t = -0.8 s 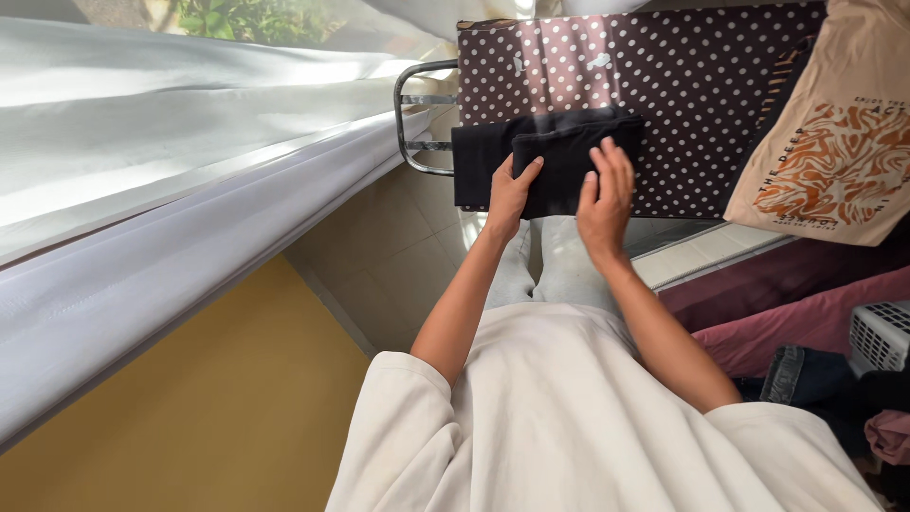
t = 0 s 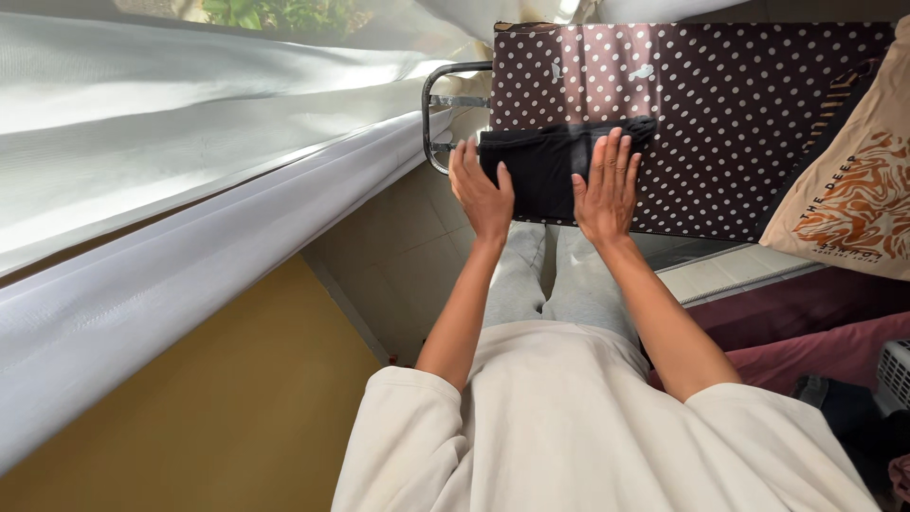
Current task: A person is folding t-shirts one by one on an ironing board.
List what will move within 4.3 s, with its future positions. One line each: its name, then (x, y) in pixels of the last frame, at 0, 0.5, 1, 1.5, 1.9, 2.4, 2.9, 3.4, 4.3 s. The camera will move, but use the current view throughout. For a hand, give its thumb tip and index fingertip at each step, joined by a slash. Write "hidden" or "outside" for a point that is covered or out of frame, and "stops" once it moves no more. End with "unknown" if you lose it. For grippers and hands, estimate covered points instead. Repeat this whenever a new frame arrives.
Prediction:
black t-shirt: (560, 174) (562, 173) (562, 173) (561, 171) (564, 172) (573, 176) (705, 211) outside outside
left hand: (501, 167)/(475, 144) (536, 171)/(522, 138) (508, 155)/(469, 130) (496, 151)/(480, 140) (500, 155)/(488, 156) (515, 149)/(497, 154) (678, 126)/(646, 124) outside outside
right hand: (573, 170)/(602, 137) (561, 173)/(578, 138) (595, 168)/(612, 131) (597, 166)/(613, 128) (631, 166)/(660, 155) (628, 160)/(634, 164) (763, 229)/(758, 236) outside outside

